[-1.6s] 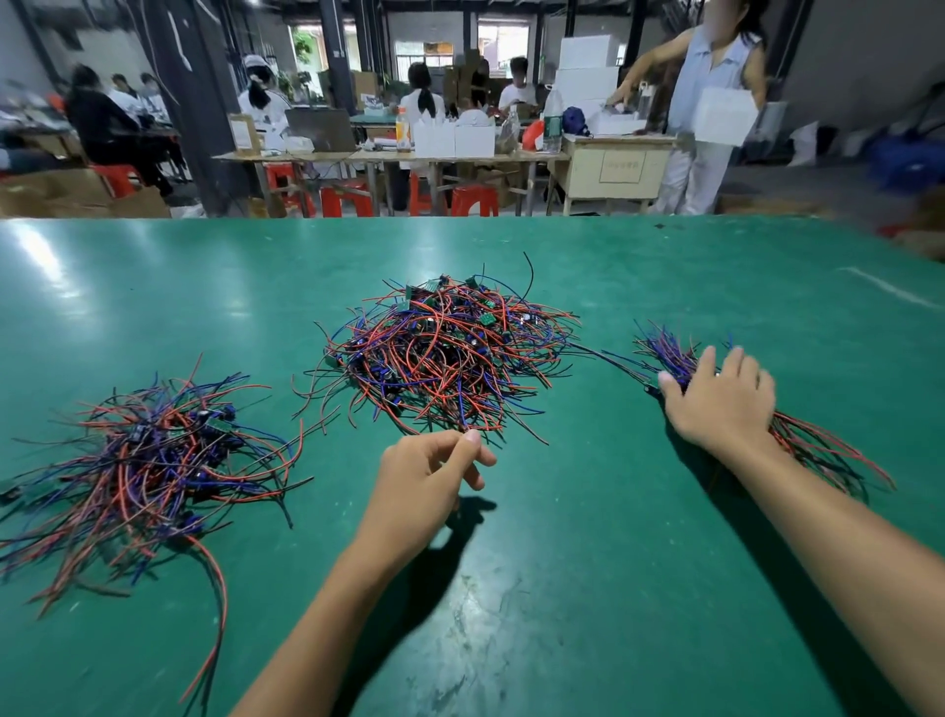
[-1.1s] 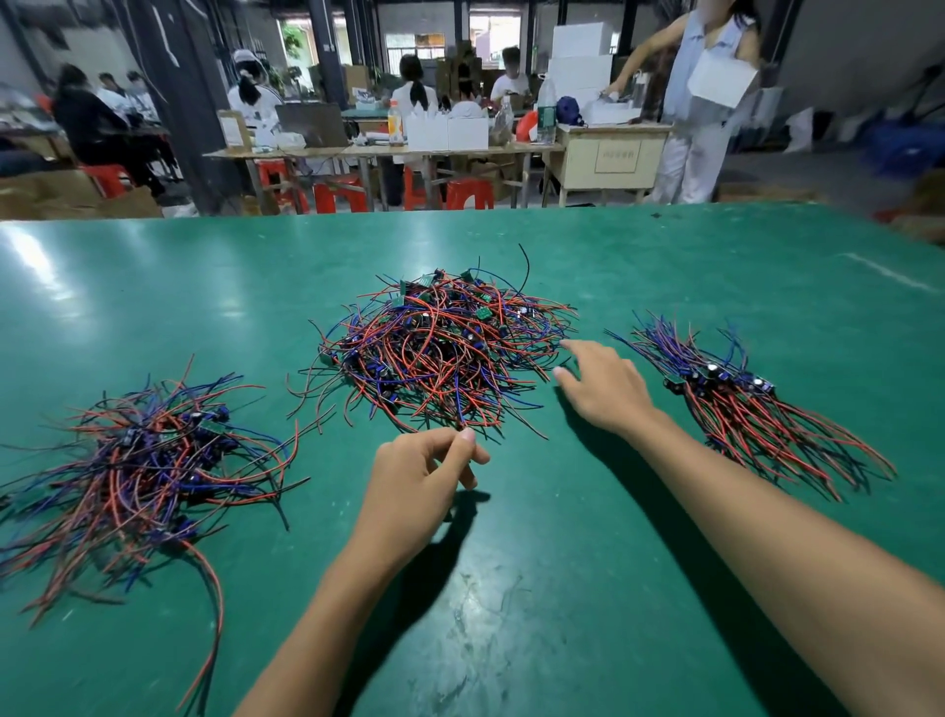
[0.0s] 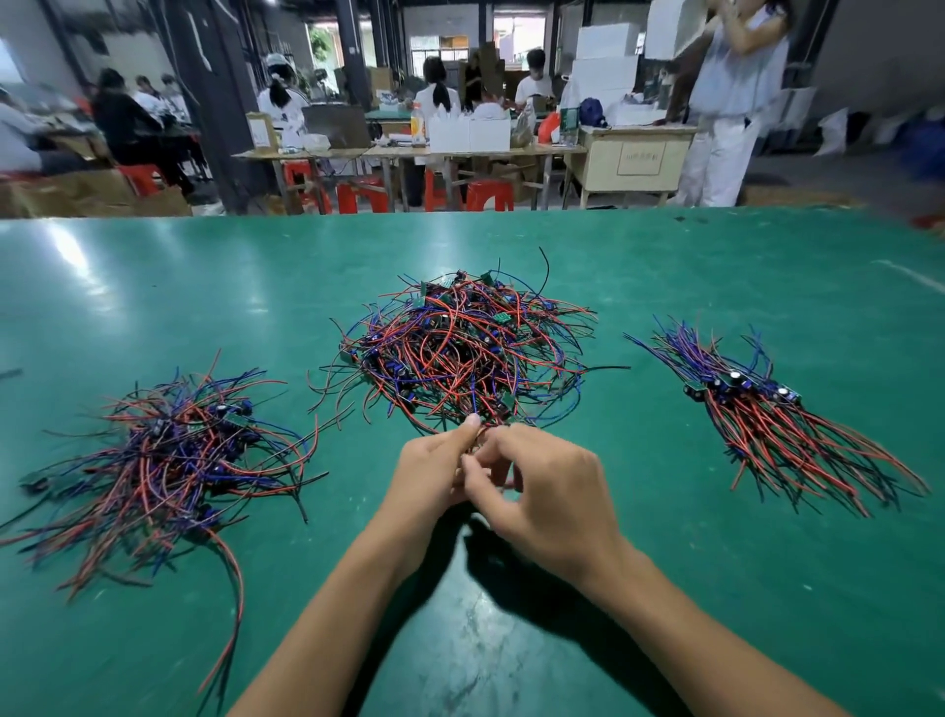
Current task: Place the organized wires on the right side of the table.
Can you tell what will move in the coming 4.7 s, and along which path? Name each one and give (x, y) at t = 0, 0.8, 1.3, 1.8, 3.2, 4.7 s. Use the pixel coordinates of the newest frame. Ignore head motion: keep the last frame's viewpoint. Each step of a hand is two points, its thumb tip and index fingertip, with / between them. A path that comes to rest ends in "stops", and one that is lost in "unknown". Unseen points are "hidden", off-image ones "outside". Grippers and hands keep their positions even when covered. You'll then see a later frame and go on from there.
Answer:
small circuit module with red, black and blue wires: hidden (523, 415) (560, 387) (552, 402) (522, 452) (540, 461)
left hand: (481, 416)/(505, 453) (486, 422)/(495, 447) (477, 449)/(505, 413) (500, 442)/(493, 424) (514, 444)/(534, 440) (500, 411)/(557, 438)
right hand: (468, 458)/(488, 469) (531, 405)/(506, 424) (570, 381)/(550, 377) (560, 387)/(554, 376) (538, 395)/(510, 408) (548, 394)/(528, 392)

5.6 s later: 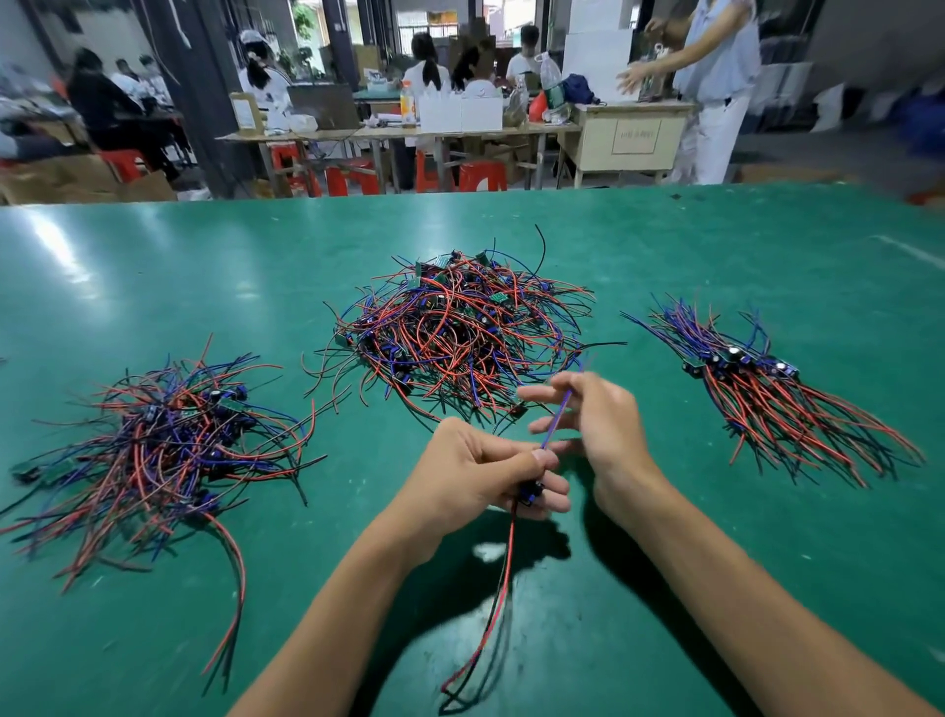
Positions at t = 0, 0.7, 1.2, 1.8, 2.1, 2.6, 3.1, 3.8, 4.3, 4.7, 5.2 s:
small circuit module with red, black and blue wires: (529, 491) (476, 411) (485, 376) (554, 358) (525, 421) (510, 456) (505, 472) (507, 488) (518, 423) (601, 343) (731, 352)
left hand: (544, 456)/(557, 469) (475, 385)/(495, 386) (469, 383)/(451, 369) (490, 391)/(482, 363) (509, 416)/(523, 410) (514, 431)/(531, 451) (510, 455)/(524, 487) (521, 470)/(541, 497) (508, 430)/(526, 447) (481, 411)/(493, 414) (472, 400)/(491, 400)
right hand: (568, 380)/(550, 383) (517, 421)/(516, 400) (525, 367)/(512, 388) (566, 356)/(564, 369) (529, 396)/(526, 416) (513, 418)/(497, 429) (511, 418)/(480, 429) (564, 381)/(531, 386) (534, 381)/(518, 393) (630, 334)/(615, 334) (738, 363)/(729, 352)

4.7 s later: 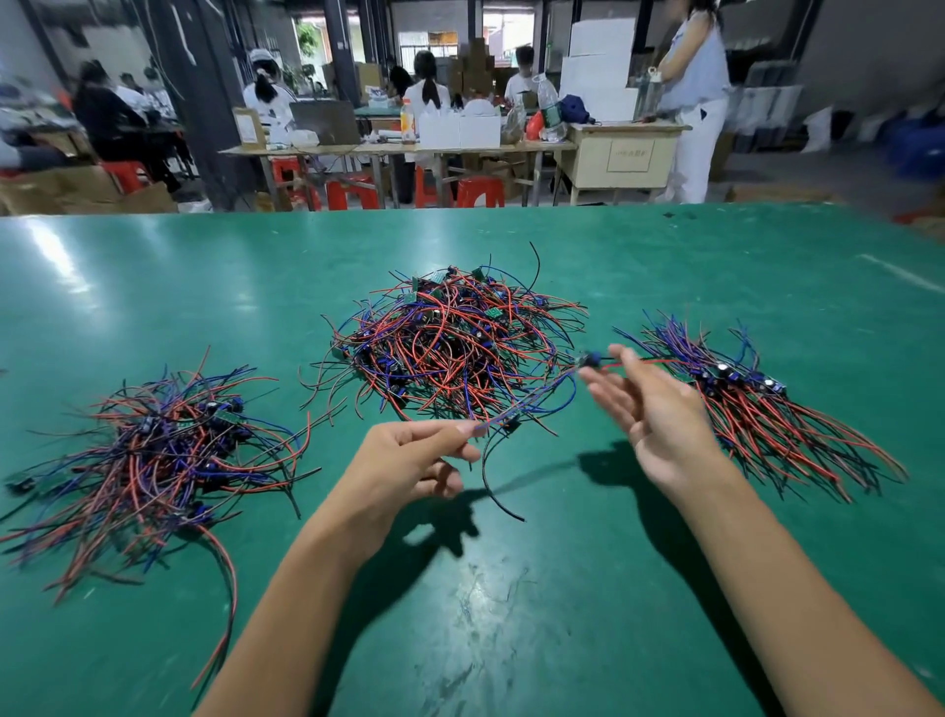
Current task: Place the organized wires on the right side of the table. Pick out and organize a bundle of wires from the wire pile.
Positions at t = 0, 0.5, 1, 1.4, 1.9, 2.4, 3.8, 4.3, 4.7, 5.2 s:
small circuit module with red, black and blue wires: (592, 359) (720, 368) (737, 319) (694, 378) (669, 380) stops
small circuit module with curved black wire: (509, 424) (509, 424) (509, 424) (509, 424) (550, 439) (526, 424) hidden hidden hidden hidden
left hand: (474, 425)/(486, 428) (465, 414)/(484, 415) (467, 421)/(487, 428) (497, 449)/(476, 452) (501, 443)/(504, 443) (512, 427)/(529, 437) (320, 396)/(310, 361) (414, 418)/(409, 422) (467, 441)/(467, 432) (461, 438)/(458, 426)
right hand: (621, 351)/(606, 350) (726, 379)/(717, 369) (748, 341)/(733, 333) (687, 369)/(681, 362) (560, 401)/(550, 449) (533, 398)/(515, 404) (495, 423)/(515, 389) (513, 441)/(509, 439) (472, 455)/(468, 441) (528, 405)/(525, 411)

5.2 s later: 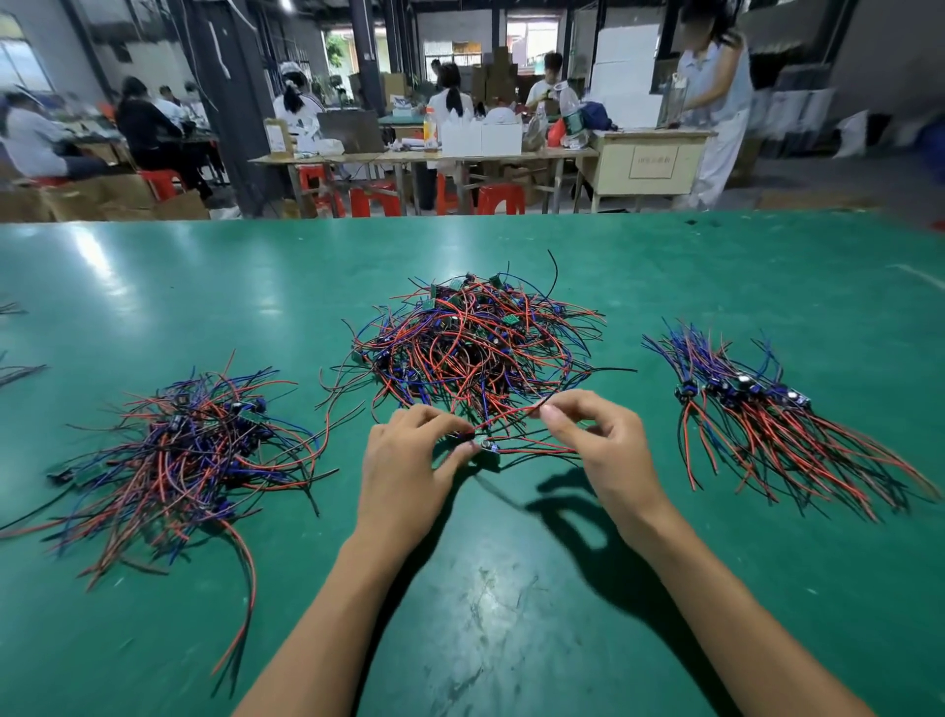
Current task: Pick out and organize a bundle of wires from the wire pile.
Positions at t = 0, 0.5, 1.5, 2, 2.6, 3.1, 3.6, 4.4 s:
small circuit module with red, black and blue wires: (486, 444) (480, 418) (434, 384) (509, 413) (514, 411) (512, 406) (576, 442) (538, 455)
left hand: (475, 442)/(472, 431) (469, 412)/(472, 403) (410, 369)/(415, 364) (485, 407)/(491, 399) (483, 402)/(496, 398) (481, 403)/(493, 401) (487, 398)/(511, 407) (540, 462)/(552, 438)
right hand: (542, 411)/(538, 417) (502, 459)/(529, 390) (490, 445)/(479, 445) (550, 391)/(541, 392) (555, 393)/(549, 395) (555, 391)/(541, 396) (564, 390)/(543, 387) (545, 408)/(537, 378)

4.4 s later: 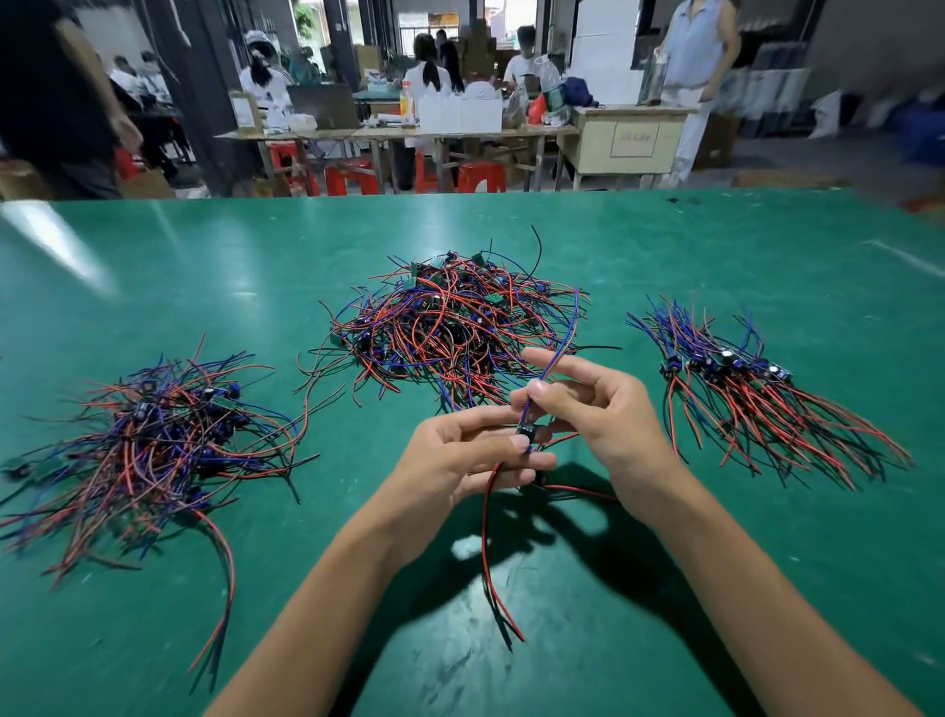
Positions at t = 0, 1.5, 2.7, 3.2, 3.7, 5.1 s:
small circuit module with red, black and blue wires: (527, 435) (502, 467) (461, 399) (483, 386) (534, 382) (486, 453)
left hand: (529, 442)/(541, 417) (520, 438)/(525, 457) (450, 370)/(471, 375) (467, 377)/(473, 392) (490, 397)/(500, 397) (496, 425)/(505, 435)
right hand: (533, 386)/(524, 356) (527, 398)/(506, 404) (488, 430)/(493, 392) (499, 395)/(491, 407) (530, 379)/(520, 394) (501, 410)/(481, 421)

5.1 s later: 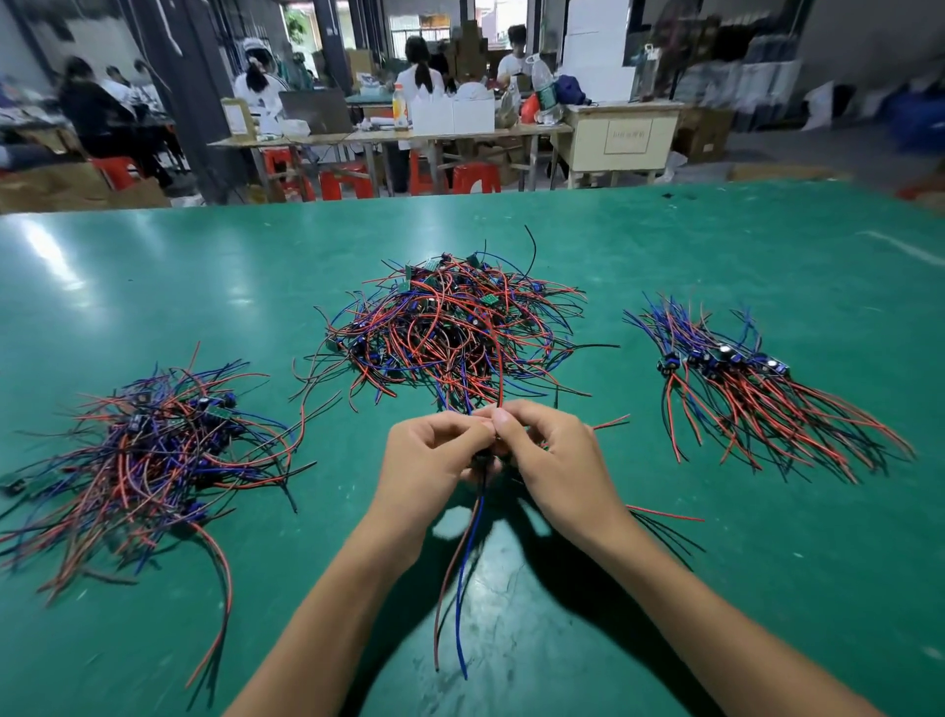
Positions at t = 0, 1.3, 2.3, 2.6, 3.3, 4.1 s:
small circuit module with red, black and blue wires: (483, 457) (524, 479) (498, 399) (495, 399) (502, 371) (567, 372)
left hand: (492, 429)/(502, 438) (539, 461)/(542, 469) (474, 385)/(485, 394) (465, 385)/(477, 393) (449, 376)/(455, 388) (447, 384)/(451, 385)
right hand: (497, 413)/(476, 425) (604, 359)/(598, 366) (519, 380)/(512, 405) (537, 367)/(521, 363) (550, 360)/(543, 370) (625, 357)/(627, 334)

